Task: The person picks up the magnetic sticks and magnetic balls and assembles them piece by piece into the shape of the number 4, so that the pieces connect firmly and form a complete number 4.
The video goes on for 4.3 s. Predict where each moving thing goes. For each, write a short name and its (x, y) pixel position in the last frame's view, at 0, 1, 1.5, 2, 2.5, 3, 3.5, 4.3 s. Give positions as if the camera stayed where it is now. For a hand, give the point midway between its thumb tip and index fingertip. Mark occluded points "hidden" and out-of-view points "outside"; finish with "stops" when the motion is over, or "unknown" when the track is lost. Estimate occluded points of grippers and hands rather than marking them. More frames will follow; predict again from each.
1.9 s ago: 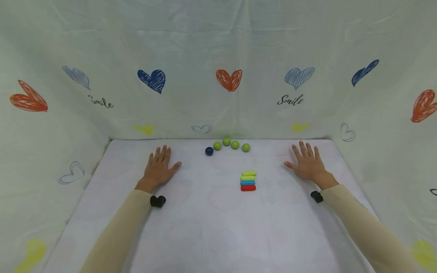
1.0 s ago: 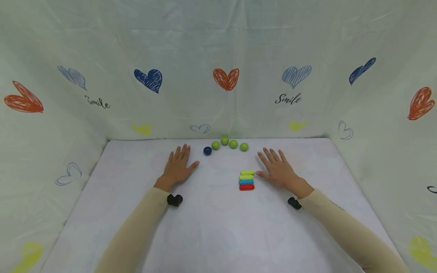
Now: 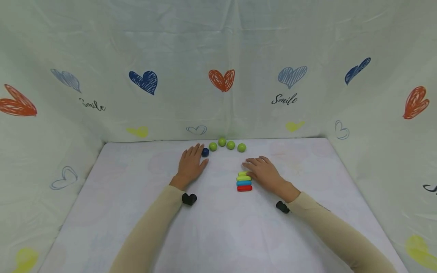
dark blue magnetic ball: (205, 152) (206, 156) (206, 162) (209, 169) (210, 172) (211, 173) (208, 174) (207, 174)
yellow-green magnetic stick: (244, 174) (244, 172) (239, 170) (229, 170) (223, 171) (221, 172) stops
left hand: (202, 153) (205, 156) (205, 163) (208, 170) (209, 174) (210, 174) (207, 175) (206, 176)
right hand: (243, 171) (243, 173) (238, 171) (228, 170) (222, 172) (220, 173) (229, 162) (240, 151)

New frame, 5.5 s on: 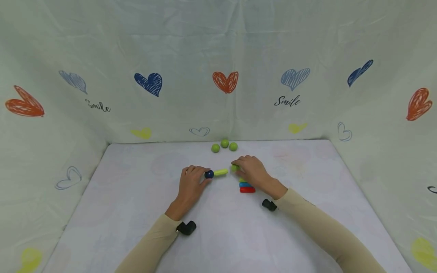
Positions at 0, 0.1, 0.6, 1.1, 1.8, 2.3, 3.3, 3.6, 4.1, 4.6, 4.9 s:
yellow-green magnetic stick: (220, 173) (220, 173) (221, 174) (218, 176) (215, 180) (211, 181) (206, 180) stops
green magnetic ball: (235, 168) (235, 169) (232, 172) (229, 175) (224, 184) (217, 189) (210, 191) stops
right hand: (232, 170) (231, 171) (228, 173) (225, 177) (219, 185) (214, 190) (222, 188) (234, 182) (244, 180) stops

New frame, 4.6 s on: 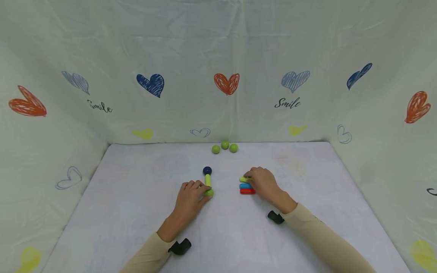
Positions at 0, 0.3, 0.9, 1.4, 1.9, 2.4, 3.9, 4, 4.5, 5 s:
yellow-green magnetic stick: (245, 180) (245, 178) (230, 185) (222, 192) (219, 192) (217, 193) stops
green magnetic ball: (234, 148) (234, 148) (234, 148) (234, 148) (234, 148) (234, 148) (233, 153) (233, 154) (232, 164) (230, 179)
right hand: (245, 182) (244, 181) (229, 188) (219, 194) (217, 194) (223, 179) (232, 154) (231, 156) (231, 167) (228, 181)

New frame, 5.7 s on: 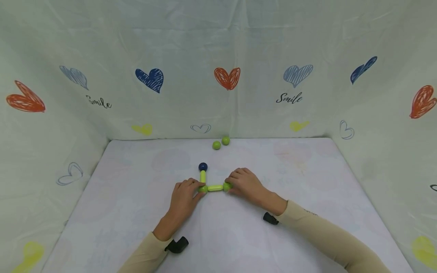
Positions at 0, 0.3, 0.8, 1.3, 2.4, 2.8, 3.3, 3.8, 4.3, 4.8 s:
light blue magnetic stick: hidden hidden hidden hidden (245, 181) (244, 179) (241, 175) (234, 174) (229, 173) (228, 175)
right hand: (225, 189) (224, 189) (224, 189) (225, 188) (242, 183) (240, 181) (237, 176) (231, 171) (227, 171) (225, 172)

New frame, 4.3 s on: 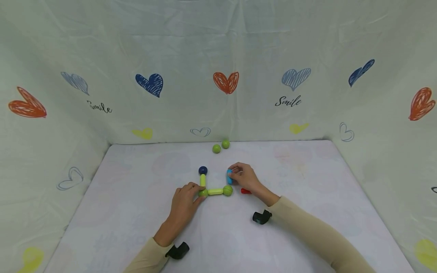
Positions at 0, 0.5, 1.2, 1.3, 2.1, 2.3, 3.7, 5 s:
green magnetic ball: (225, 144) (225, 144) (225, 144) (225, 144) (225, 144) (225, 144) (225, 146) (229, 161)
left hand: (202, 195) (202, 195) (212, 192) (218, 192) (228, 191) stops
right hand: (227, 174) (225, 176) (226, 177) (227, 176) (229, 153) (228, 149) (223, 146) (227, 162)

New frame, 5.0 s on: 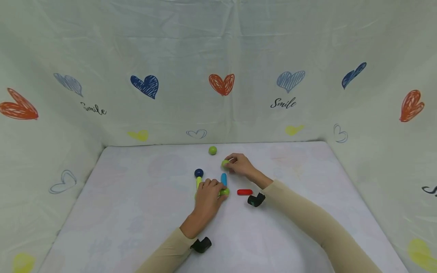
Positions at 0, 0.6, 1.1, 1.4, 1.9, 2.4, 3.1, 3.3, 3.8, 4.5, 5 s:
red magnetic stick: (244, 192) (244, 192) (244, 192) (244, 192) (244, 192) (243, 192) (241, 193) (238, 201) (232, 206) (228, 205) (227, 205)
right hand: (223, 163) (221, 169) (221, 169) (223, 170) (233, 177) (239, 191) (237, 196) (234, 200) (228, 205) stops

